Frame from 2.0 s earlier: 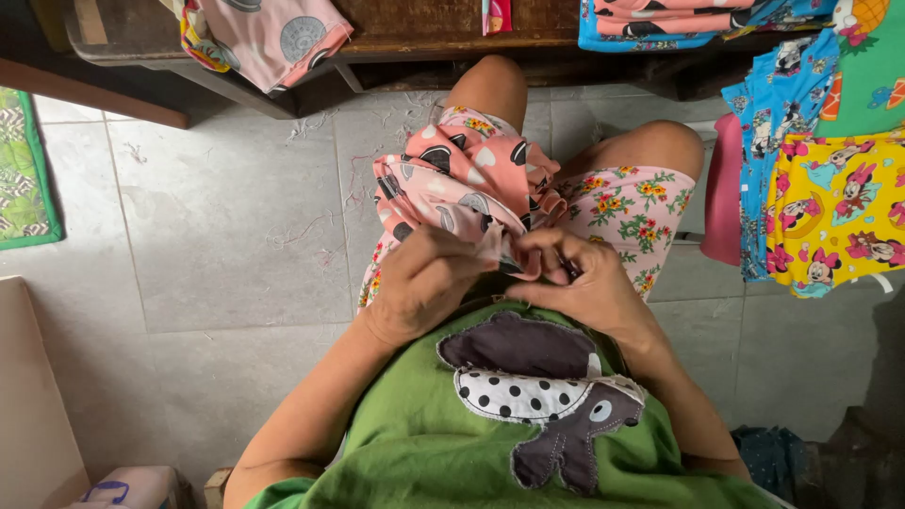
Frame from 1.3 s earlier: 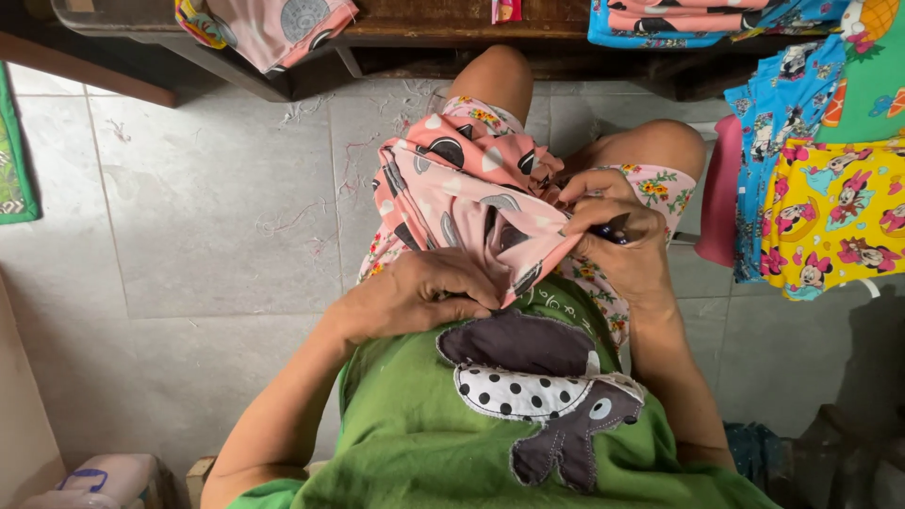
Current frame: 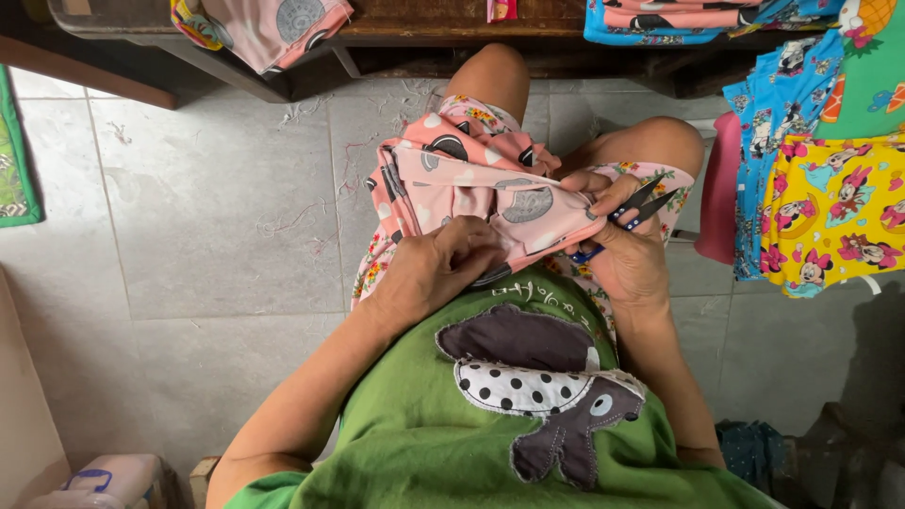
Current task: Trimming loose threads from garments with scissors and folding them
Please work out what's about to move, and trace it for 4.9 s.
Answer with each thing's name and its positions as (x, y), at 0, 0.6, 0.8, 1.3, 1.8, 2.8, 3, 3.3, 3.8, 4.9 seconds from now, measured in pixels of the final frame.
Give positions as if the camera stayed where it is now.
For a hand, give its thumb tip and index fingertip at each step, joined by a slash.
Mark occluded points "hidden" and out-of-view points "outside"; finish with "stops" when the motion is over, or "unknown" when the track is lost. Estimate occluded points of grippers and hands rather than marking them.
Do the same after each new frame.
pink cookie-print shorts: (474, 191) (476, 187) (476, 187) (469, 178) (469, 177) (458, 179) (457, 179) (459, 179) (461, 178) (468, 174)
black thread snips with blue handles: (626, 216) (620, 234) (638, 228) hidden hidden (549, 244) (550, 245) (557, 239) (561, 236) (516, 249)
left hand: (493, 257)/(490, 232) (500, 240)/(503, 230) (486, 236)/(489, 224) (481, 239)/(480, 239) (469, 247)/(471, 249) (475, 255)/(479, 243) (483, 269)/(477, 234) (478, 253)/(481, 241) (491, 252)/(495, 239) (491, 251)/(493, 242)
right hand: (597, 213)/(602, 211) (587, 239)/(591, 233) (605, 224)/(611, 222) (578, 238)/(554, 227) (530, 276)/(529, 257) (523, 242)/(523, 231) (521, 243)/(523, 232) (524, 243)/(522, 229) (526, 239)/(527, 223) (504, 260)/(514, 235)

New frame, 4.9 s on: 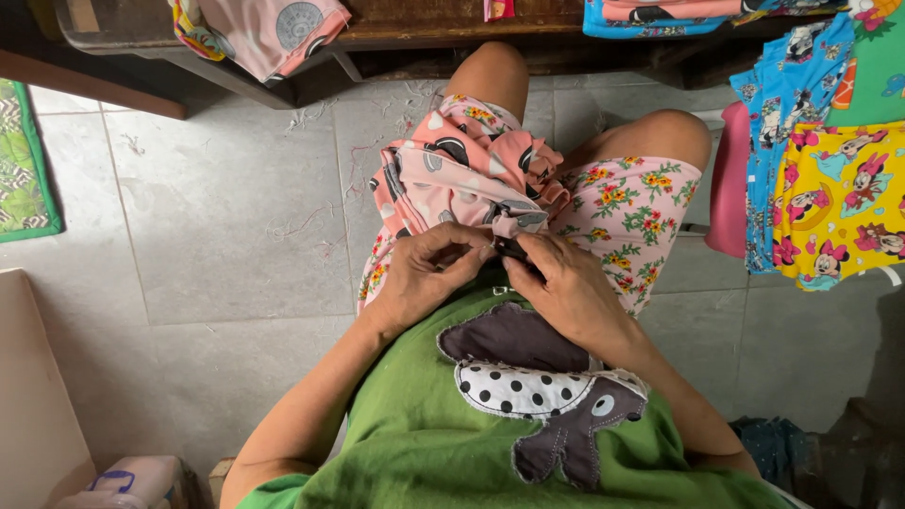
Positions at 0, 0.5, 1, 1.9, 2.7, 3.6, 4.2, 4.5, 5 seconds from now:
pink cookie-print shorts: (464, 177) (466, 174) (448, 192) (689, 189) (755, 143) (491, 155) (498, 150) stops
black thread snips with blue handles: (515, 250) (515, 242) (540, 225) outside hidden (515, 213) (499, 179) (469, 187) (466, 168)
left hand: (489, 253)/(491, 244) (489, 260)/(492, 253) (354, 180)/(337, 160) unknown
right hand: (503, 261)/(512, 236) (505, 251)/(511, 239) (499, 242)/(512, 231) outside outside (479, 226)/(490, 205) (467, 188)/(468, 180) (438, 194)/(440, 185) (426, 189)/(434, 182)

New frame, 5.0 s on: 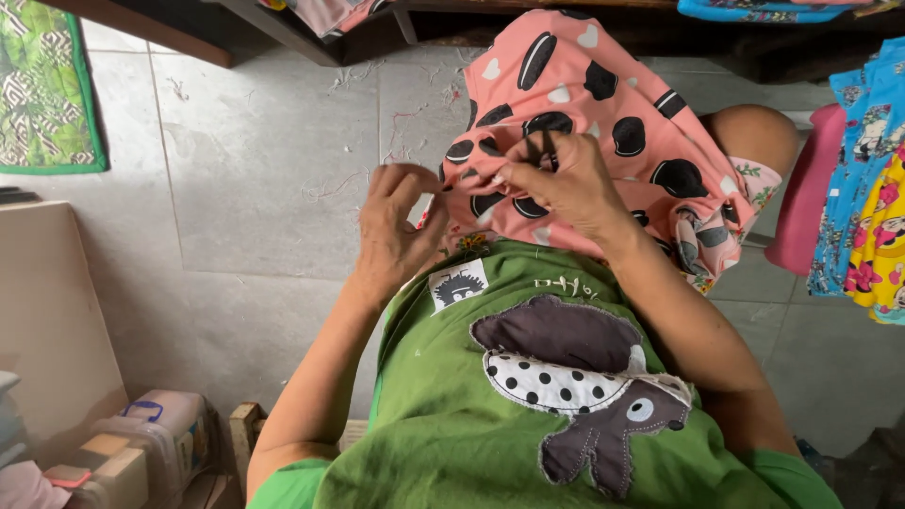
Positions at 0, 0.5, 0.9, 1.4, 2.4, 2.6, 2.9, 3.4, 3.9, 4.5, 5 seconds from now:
pink cookie-print shorts: (587, 134) (582, 134) (584, 135) (567, 132) (574, 133) (576, 132) (575, 131) (573, 131) (577, 135) stops
black thread snips with blue handles: (546, 156) (532, 183) (557, 196) (601, 172) (569, 210) (571, 225) (552, 242) (572, 233) (533, 228) stops
left hand: (441, 198)/(447, 194) (492, 213)/(480, 216) (482, 208)/(485, 198) (481, 215)/(478, 180) (502, 231)/(496, 183) (501, 224)/(489, 176) (506, 221)/(493, 177) (494, 210)/(477, 166) (486, 205)/(466, 159) stops
right hand: (498, 175)/(507, 168) (476, 201)/(486, 197) (515, 217)/(531, 202) (552, 173)/(566, 173) (513, 212)/(519, 190) (513, 214)/(515, 200) (509, 207)/(501, 206) (517, 222)/(518, 217) (497, 228)/(500, 220) (500, 231)/(517, 226) (499, 228)/(518, 221)

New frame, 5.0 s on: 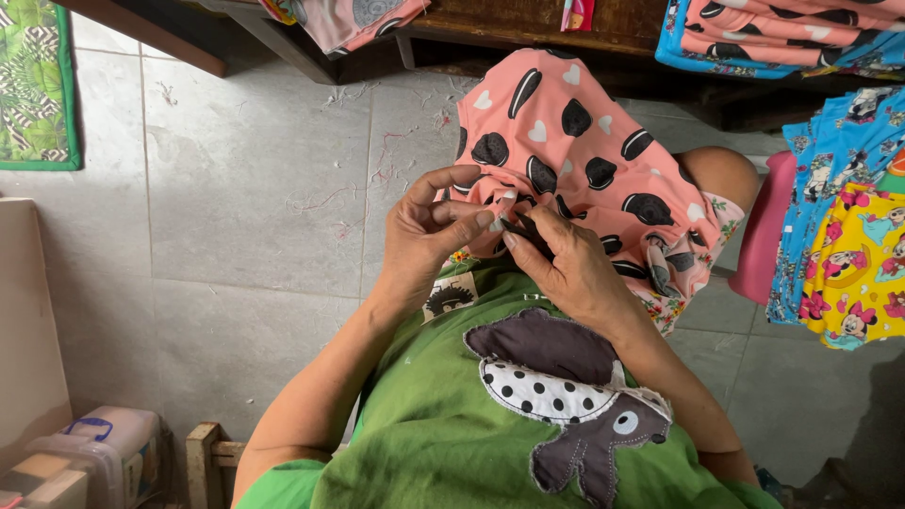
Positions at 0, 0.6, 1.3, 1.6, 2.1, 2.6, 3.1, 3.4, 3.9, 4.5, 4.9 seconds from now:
black thread snips with blue handles: (527, 232) (519, 233) (521, 234) (521, 233) (520, 229) (547, 235) (561, 217) (554, 234) (569, 222) (570, 217) (562, 247)
left hand: (491, 217)/(474, 173) (494, 221)/(478, 175) (494, 221)/(483, 175) (497, 222)/(486, 174) (496, 222)/(483, 175) (493, 228)/(492, 180) (518, 232)/(523, 189) (518, 213)/(514, 207) (507, 204)/(486, 212) stops
right hand: (500, 233)/(515, 230) (499, 246)/(514, 226) (518, 247)/(516, 242) (522, 244)/(514, 246) (520, 233)/(509, 248) (493, 252)/(520, 221) (533, 240)/(532, 225) (514, 232)/(533, 223) (527, 224)/(539, 214) (538, 229)/(538, 223) (531, 248)/(532, 249)

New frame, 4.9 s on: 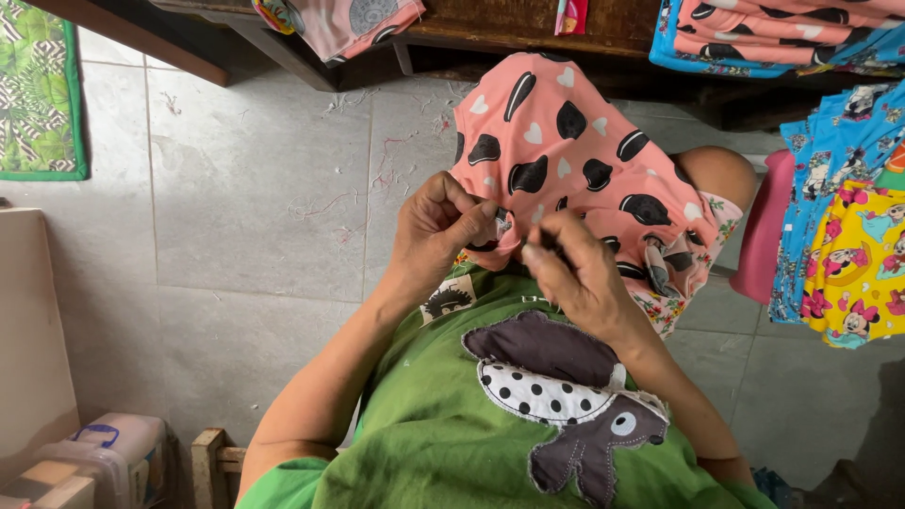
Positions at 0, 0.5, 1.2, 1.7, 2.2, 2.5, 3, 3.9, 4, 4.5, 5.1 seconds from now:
pink cookie-print shorts: (571, 158) (580, 159) (591, 165) (586, 163) (590, 163) (596, 162) (593, 164) (602, 169) stops
black thread snips with blue handles: (554, 247) (559, 244) (611, 233) (568, 241) (570, 250) (621, 241) (597, 226) (571, 264) (573, 267) (576, 272) (568, 275)
left hand: (497, 207)/(477, 215) (517, 215)/(497, 226) (535, 213)/(525, 212) (532, 229)/(530, 207) (533, 223)/(531, 205) (531, 212)/(532, 200) (537, 224)/(547, 208) (549, 244)/(558, 210) (547, 242)/(559, 208) (551, 245)/(570, 206) (545, 259)/(568, 212)
right hand: (523, 249)/(525, 250) (520, 240)/(534, 237) (562, 251)/(568, 241) (537, 245)/(544, 228) (525, 251)/(539, 246) (572, 254)/(576, 250) (564, 223)/(562, 210) (548, 282)/(558, 250) (545, 281)/(554, 253) (547, 284)/(552, 260) (559, 281)/(555, 278)

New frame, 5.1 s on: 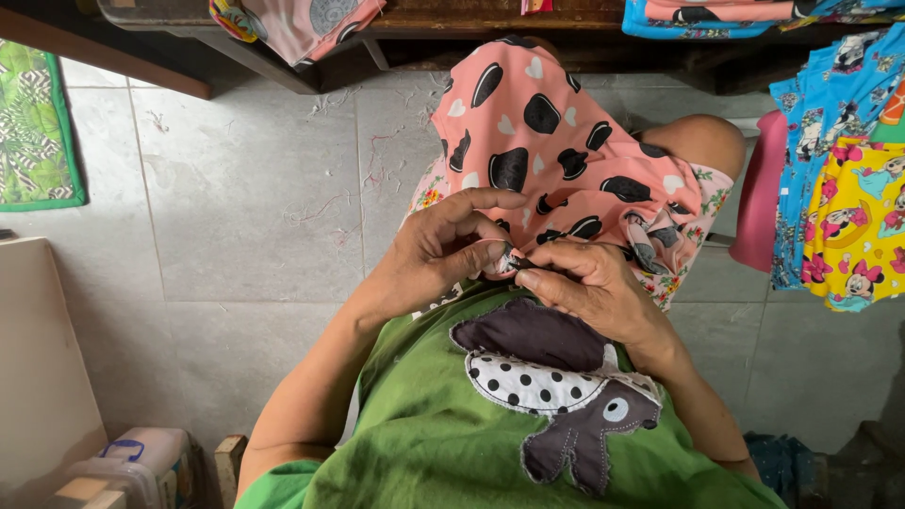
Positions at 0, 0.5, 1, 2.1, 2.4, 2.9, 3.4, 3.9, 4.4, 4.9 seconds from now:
pink cookie-print shorts: (554, 158) (557, 159) (560, 161) (563, 159) (560, 155) (528, 165) (500, 156) (647, 138) (729, 170) (624, 245)
black thread snips with blue handles: (534, 266) (538, 264) (538, 266) (550, 268) (569, 251) (629, 204) (606, 231) outside outside outside
left hand: (503, 252)/(523, 202) (506, 248)/(521, 198) (509, 254)/(527, 202) (514, 261)/(534, 208) (505, 249)/(517, 204) (388, 224)/(396, 220) (419, 228)/(413, 191) (249, 75)/(266, 70) (537, 203)/(545, 192) (390, 312)/(415, 319)
right hand: (524, 272)/(523, 269) (529, 269)/(527, 272) (529, 274)/(527, 269) (533, 272)/(531, 286) (516, 269)/(532, 245) (584, 202)/(585, 201) (566, 240)/(592, 203) outside outside (849, 383)/(876, 369)

